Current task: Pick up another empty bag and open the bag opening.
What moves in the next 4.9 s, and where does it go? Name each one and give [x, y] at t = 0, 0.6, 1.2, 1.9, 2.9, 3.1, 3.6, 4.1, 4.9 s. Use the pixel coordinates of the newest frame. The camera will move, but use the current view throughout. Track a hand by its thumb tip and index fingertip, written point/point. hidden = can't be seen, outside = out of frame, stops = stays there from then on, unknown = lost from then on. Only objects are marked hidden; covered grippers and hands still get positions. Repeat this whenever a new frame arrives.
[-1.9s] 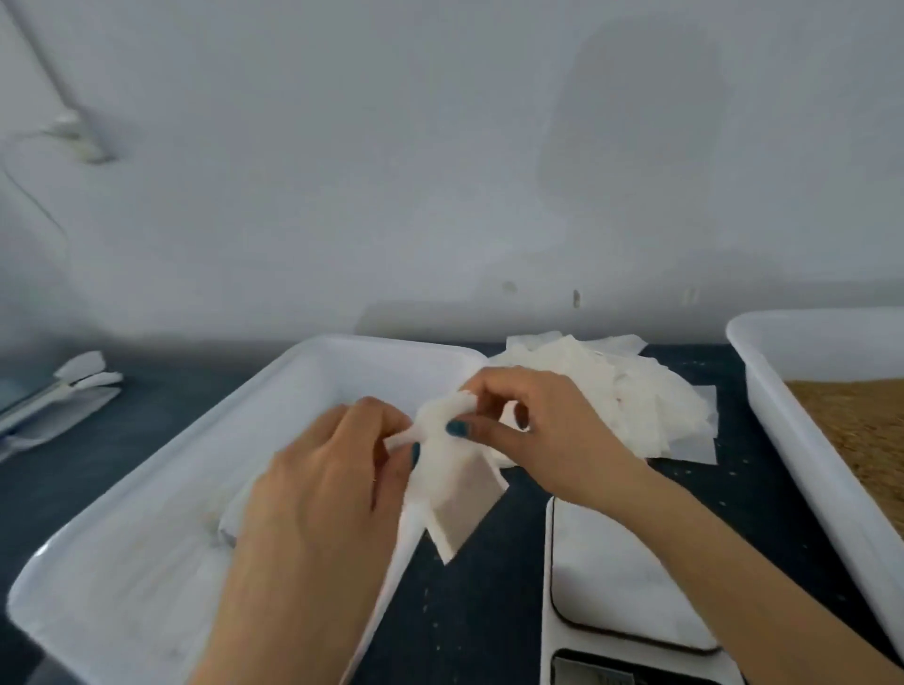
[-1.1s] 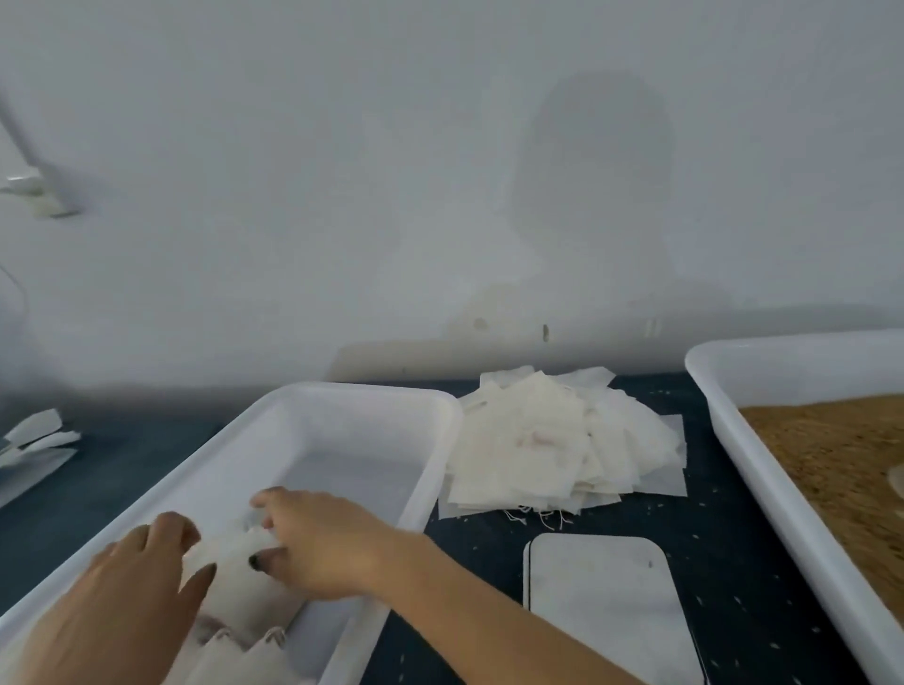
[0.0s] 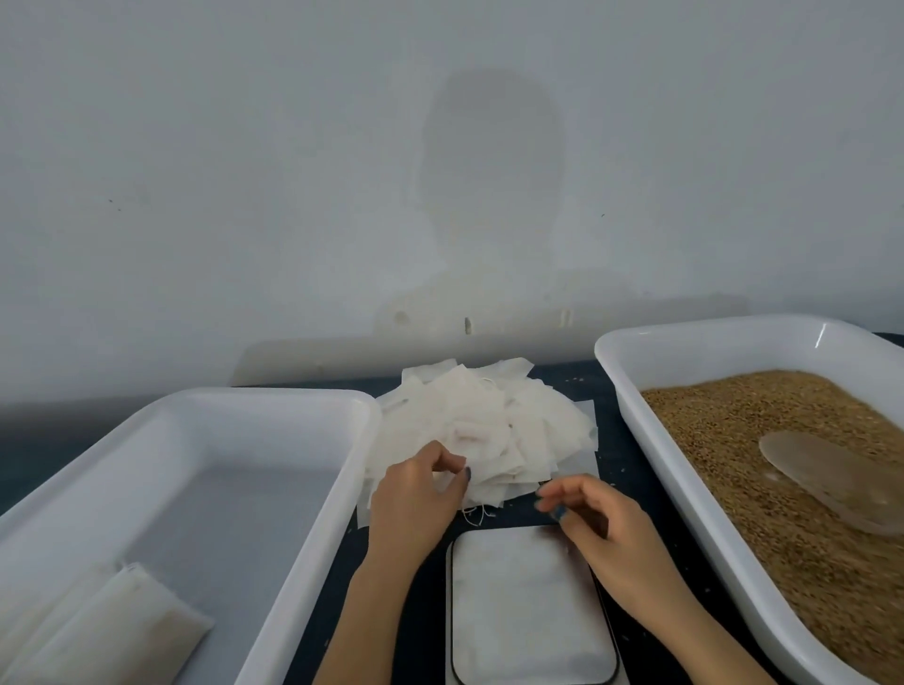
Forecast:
white drawstring bag: [473, 449] [478, 449] [500, 454] [519, 474] [512, 472] [513, 472] [511, 471] [537, 466] [549, 478]
left hand: [467, 468]/[459, 477] [465, 473]/[469, 448] [480, 475]/[499, 458] [497, 448]/[486, 463] [488, 446]/[475, 464] [489, 446]/[474, 464] [487, 445]/[473, 458] [536, 459]/[512, 425] [553, 486]/[543, 466]
right hand: [562, 514]/[542, 500] [567, 513]/[547, 498] [564, 488]/[550, 449] [576, 482]/[564, 477] [574, 485]/[567, 467] [572, 487]/[567, 467] [573, 489]/[566, 466] [566, 487]/[574, 468] [563, 497]/[571, 494]

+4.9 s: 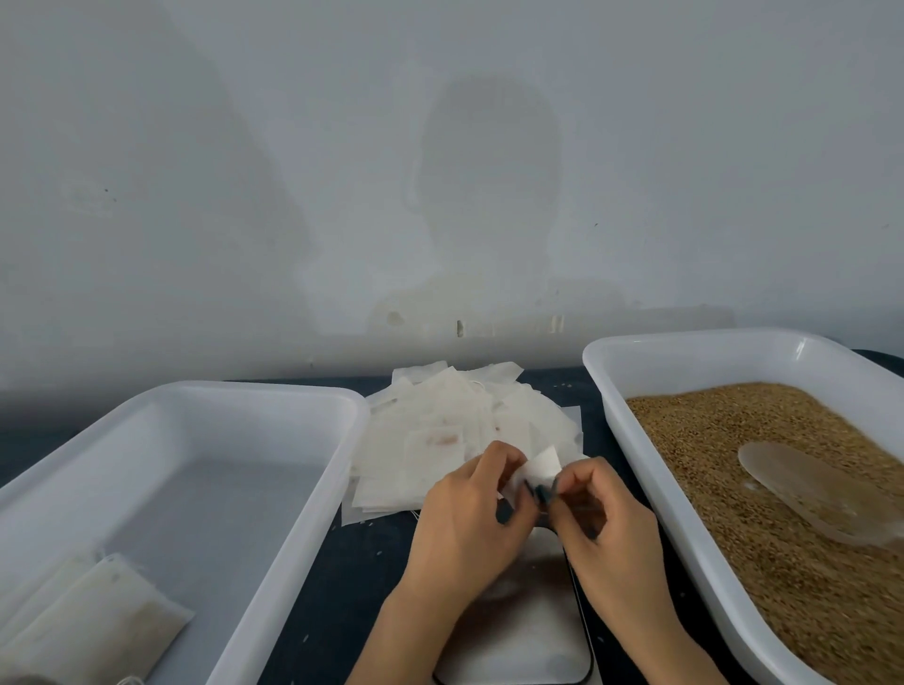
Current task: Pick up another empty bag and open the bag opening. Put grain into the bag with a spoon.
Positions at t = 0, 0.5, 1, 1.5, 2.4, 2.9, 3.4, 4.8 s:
white drawstring bag: [531, 480] [545, 479] [525, 503] [528, 504] [515, 490] [517, 482] hidden hidden
left hand: [535, 488]/[526, 468] [509, 476]/[523, 454] [551, 534]/[541, 453] [541, 543]/[520, 468] [537, 512]/[523, 472] [528, 504]/[517, 476] unknown
right hand: [545, 499]/[552, 496] [558, 492]/[530, 473] [547, 507]/[541, 507] [529, 496]/[535, 502] [520, 519]/[510, 495] [577, 501]/[582, 464] unknown

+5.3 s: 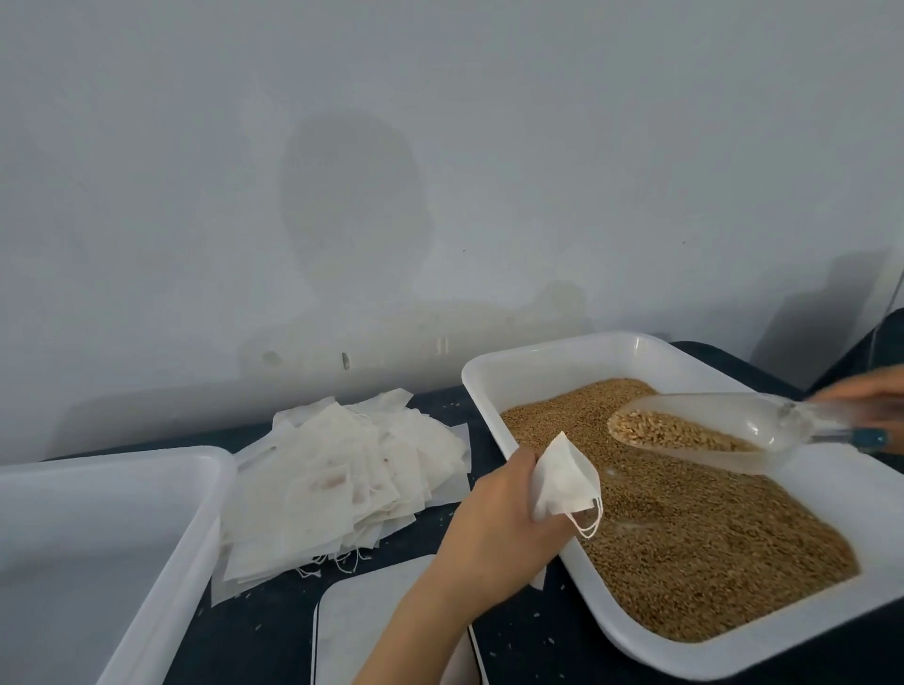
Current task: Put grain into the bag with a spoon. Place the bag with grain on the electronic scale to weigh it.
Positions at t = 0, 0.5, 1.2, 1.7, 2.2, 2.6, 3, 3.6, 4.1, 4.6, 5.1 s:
white drawstring bag: hidden hidden hidden hidden hidden [496, 496] [493, 482] [394, 583] stops

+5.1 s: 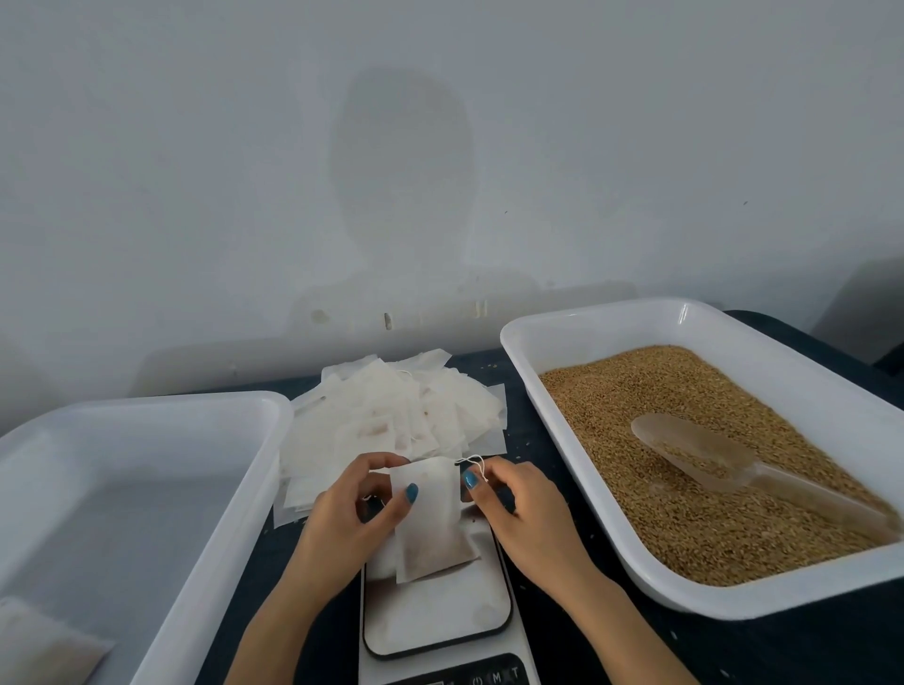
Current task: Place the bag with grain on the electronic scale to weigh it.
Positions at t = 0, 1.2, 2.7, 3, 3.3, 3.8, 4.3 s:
white drawstring bag: [431, 518] [443, 545] hidden hidden hidden hidden hidden
left hand: [412, 492]/[406, 463] [448, 559]/[432, 515] unknown
right hand: [469, 480]/[467, 485] [513, 544]/[490, 505] unknown

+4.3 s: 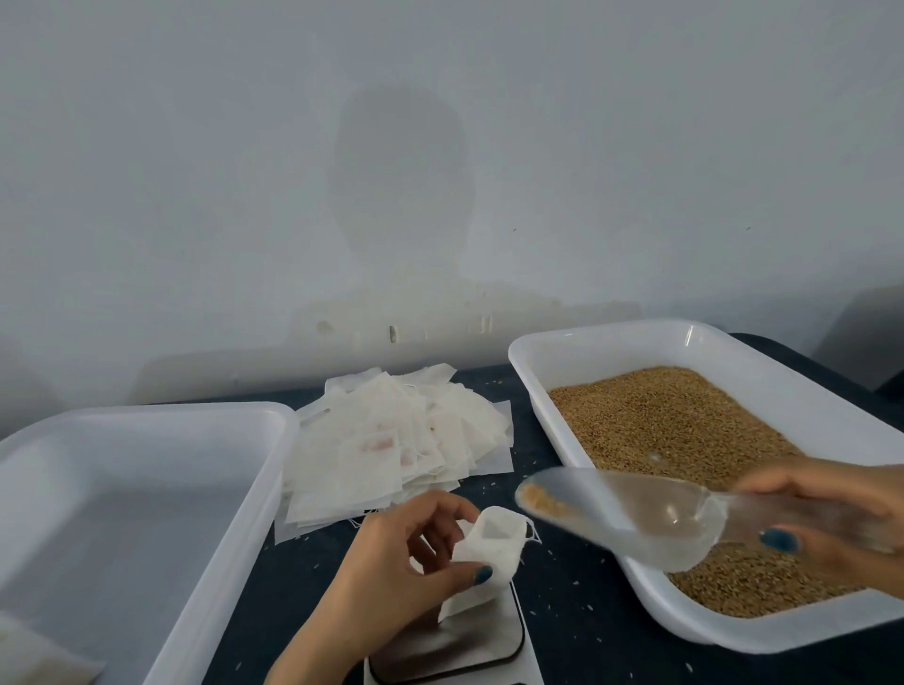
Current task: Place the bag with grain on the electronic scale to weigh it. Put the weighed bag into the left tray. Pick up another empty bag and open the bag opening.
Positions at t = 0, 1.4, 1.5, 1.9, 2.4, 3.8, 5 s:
white drawstring bag: hidden hidden hidden hidden hidden [355, 467] [443, 488]

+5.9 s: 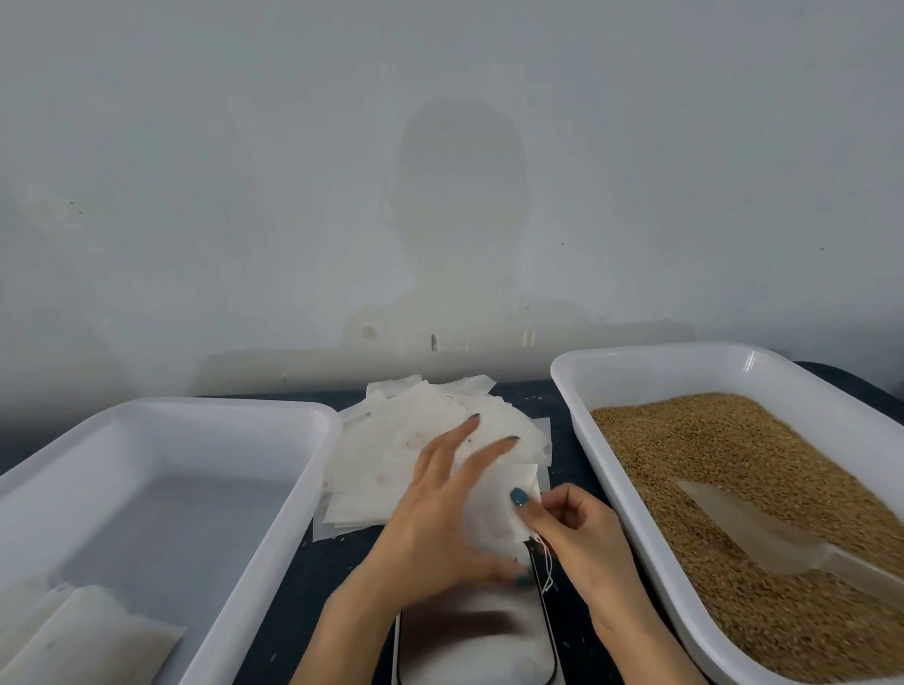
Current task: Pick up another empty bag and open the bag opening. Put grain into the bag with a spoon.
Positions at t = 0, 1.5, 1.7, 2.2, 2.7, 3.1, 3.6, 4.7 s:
white drawstring bag: [497, 506] [502, 519] [478, 523] [494, 536] [499, 508] [508, 520] [523, 530] [569, 537]
clear plastic scoop: [767, 534] [767, 534] [767, 534] [767, 534] [767, 534] [765, 535] [754, 514] [711, 493]
left hand: [529, 565]/[514, 440] [524, 549]/[492, 494] [434, 526]/[427, 462] [304, 508]/[319, 457] [514, 527]/[497, 458] [529, 537]/[520, 490] [530, 550]/[528, 504] [588, 562]/[583, 518]
right hand: [511, 493]/[530, 521] [502, 502]/[513, 520] [506, 503]/[520, 532] [523, 487]/[529, 523] [488, 521]/[484, 505] [801, 533]/[796, 494] [790, 525]/[796, 510] [811, 545]/[763, 491]

